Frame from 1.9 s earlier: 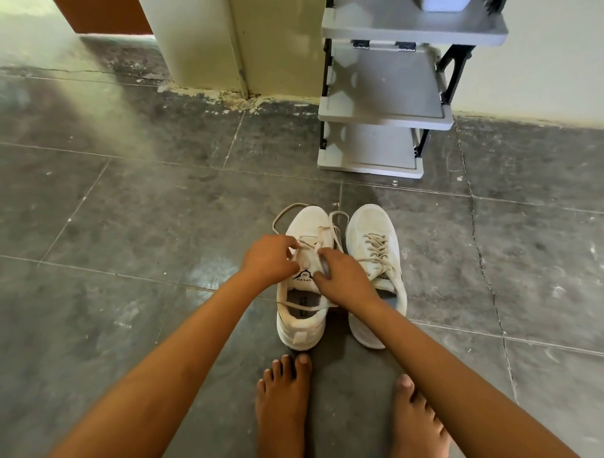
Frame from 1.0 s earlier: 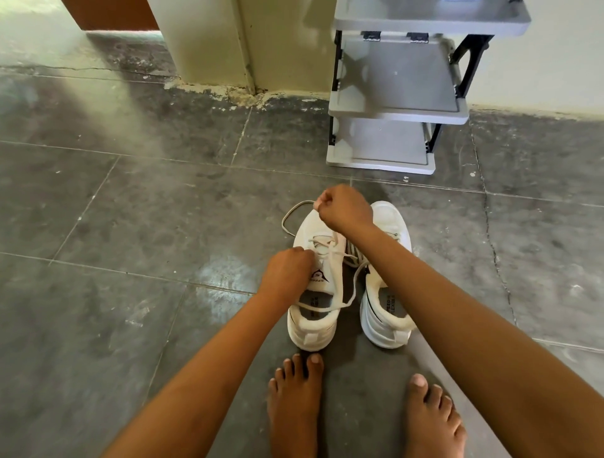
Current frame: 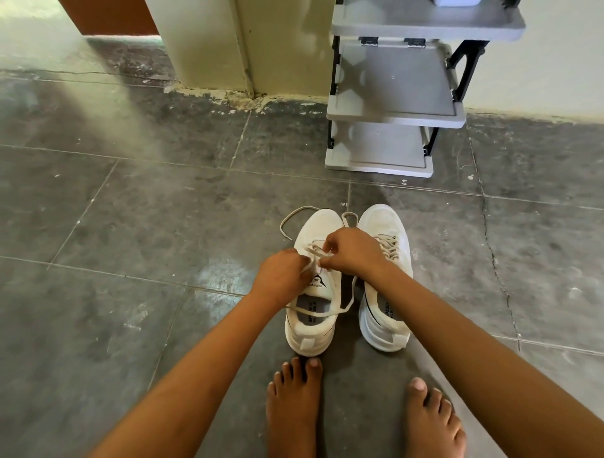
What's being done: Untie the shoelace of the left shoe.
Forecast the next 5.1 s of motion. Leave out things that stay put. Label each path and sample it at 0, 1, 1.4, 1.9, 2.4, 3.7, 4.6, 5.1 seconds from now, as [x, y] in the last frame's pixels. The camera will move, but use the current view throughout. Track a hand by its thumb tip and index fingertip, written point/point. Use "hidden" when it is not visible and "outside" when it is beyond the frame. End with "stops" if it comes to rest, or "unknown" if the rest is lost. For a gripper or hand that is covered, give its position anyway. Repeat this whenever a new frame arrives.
beige shoelace: [316, 250] [322, 241] [316, 249] [321, 244] [316, 241] [313, 249] [318, 238] [314, 245]
left hand: [313, 264]/[303, 262] [314, 269]/[307, 268] [313, 263]/[309, 260] [313, 269]/[310, 262] [312, 270]/[310, 263] [307, 260]/[302, 259] [310, 263]/[302, 266] [286, 259]/[292, 253]
right hand: [318, 257]/[324, 247] [309, 220]/[308, 225] [318, 255]/[323, 245] [321, 228]/[323, 233] [315, 234]/[316, 241] [314, 257]/[319, 245] [322, 180]/[319, 186] [332, 257]/[337, 229]

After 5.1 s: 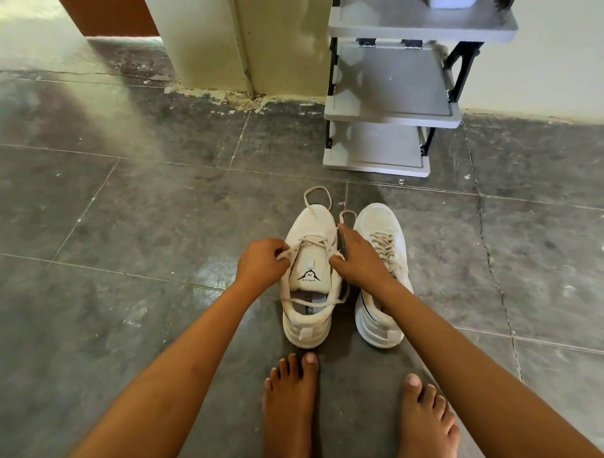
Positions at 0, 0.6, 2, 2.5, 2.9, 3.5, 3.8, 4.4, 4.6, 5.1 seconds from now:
beige shoelace: [311, 243] [311, 244] [312, 242] [305, 235] [298, 234] [308, 240] [313, 233] [315, 238] [308, 239] [299, 235]
left hand: [283, 257]/[289, 251] [301, 258]/[299, 252] [306, 261]/[301, 255] [310, 261]/[301, 264] [310, 260]/[301, 267] [312, 260]/[304, 261] [311, 261]/[301, 266] [313, 262]/[305, 263] [310, 260]/[303, 260] [304, 260]/[298, 261]
right hand: [329, 255]/[333, 228] [320, 243]/[322, 238] [320, 245]/[323, 241] [300, 228]/[303, 229] [296, 227]/[297, 227] [321, 239]/[322, 236] [302, 201]/[301, 211] [306, 224]/[305, 226] [308, 231]/[311, 230] [311, 230]/[311, 226]

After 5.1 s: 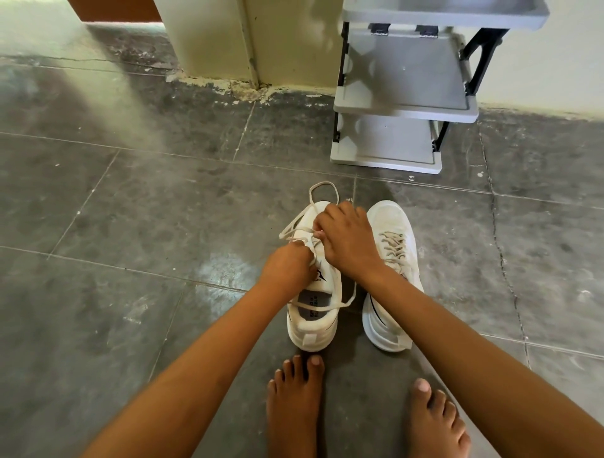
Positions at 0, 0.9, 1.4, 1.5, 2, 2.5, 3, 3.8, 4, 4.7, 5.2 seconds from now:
beige shoelace: [307, 233] [320, 241] [322, 243] [322, 245] [315, 242] [315, 236] [317, 236] [324, 238] [328, 233] [334, 235] [328, 238]
left hand: [311, 259]/[304, 259] [311, 258]/[303, 259] [311, 257]/[303, 259] [310, 257]/[302, 259] [312, 260]/[306, 259] [310, 259]/[307, 250] [305, 251]/[313, 235] [311, 235]/[310, 236] [320, 231]/[323, 238] [337, 233]/[335, 238] [308, 237]/[309, 241]
right hand: [319, 228]/[318, 224] [328, 250]/[341, 255] [341, 247]/[338, 237] [340, 246]/[339, 242] [333, 247]/[325, 234] [323, 255]/[342, 217] [321, 268]/[334, 239] [317, 284]/[331, 245] [323, 284]/[335, 247] [319, 281]/[331, 245] [319, 281]/[331, 244]

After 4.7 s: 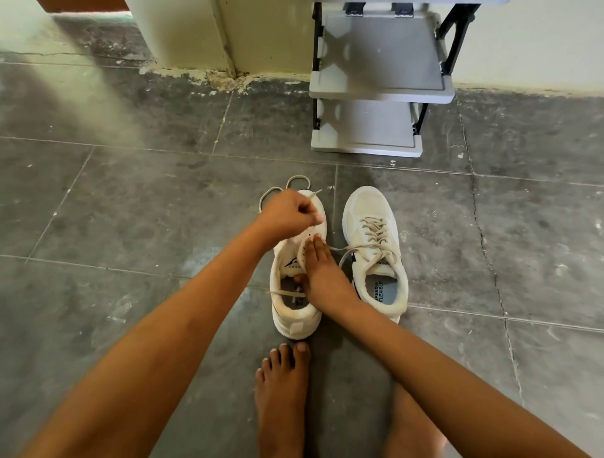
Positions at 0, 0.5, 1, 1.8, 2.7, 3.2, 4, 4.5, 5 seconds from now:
beige shoelace: [313, 223] [309, 226] [308, 223] [311, 224] [313, 216] [310, 230] [302, 230] [298, 228] [292, 220]
left hand: [316, 220]/[314, 225] [288, 227]/[290, 230] [290, 232]/[295, 228] [292, 227]/[290, 228] [307, 217]/[306, 223] [288, 228]/[292, 227] [294, 244]/[283, 239] [291, 234]/[284, 207] [274, 223]/[277, 207]

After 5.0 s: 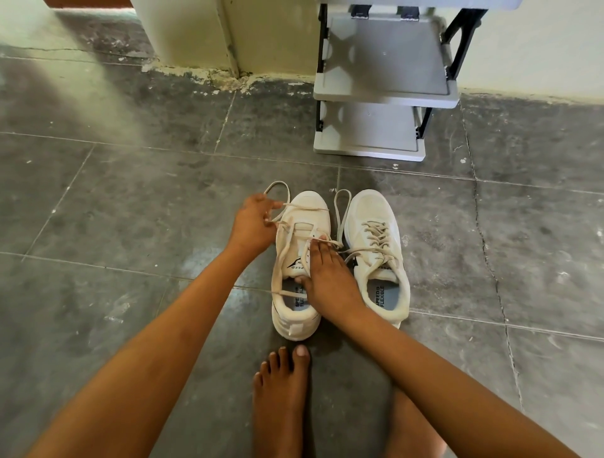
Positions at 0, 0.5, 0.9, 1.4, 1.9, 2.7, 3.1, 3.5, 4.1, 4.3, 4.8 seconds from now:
beige shoelace: [293, 223] [298, 229] [296, 229] [295, 232] [299, 235] [319, 201] [308, 224] [313, 227] [309, 225] [304, 219] [304, 225]
left hand: [275, 225]/[279, 209] [284, 246]/[283, 235] [284, 240]/[286, 233] [279, 239]/[282, 227] [285, 243]/[290, 231] [295, 224]/[291, 198] [287, 233]/[293, 225] [303, 235]/[311, 235] [298, 226]/[296, 231] [301, 223]/[305, 227] [293, 224]/[291, 226]

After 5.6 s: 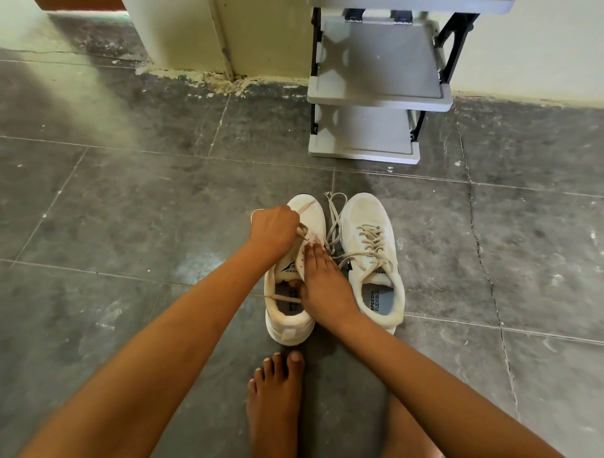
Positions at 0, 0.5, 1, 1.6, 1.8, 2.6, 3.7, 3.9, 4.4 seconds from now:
beige shoelace: [303, 229] [299, 220] [318, 231] [307, 226] [315, 218] [319, 220] [313, 236] [308, 245] [305, 244]
left hand: [286, 224]/[288, 226] [289, 230]/[291, 219] [316, 241]/[313, 244] [289, 227]/[282, 226] [304, 214]/[302, 222] [307, 218]/[303, 216] [284, 235]/[276, 228] [280, 246]/[272, 246] [270, 239]/[272, 228]

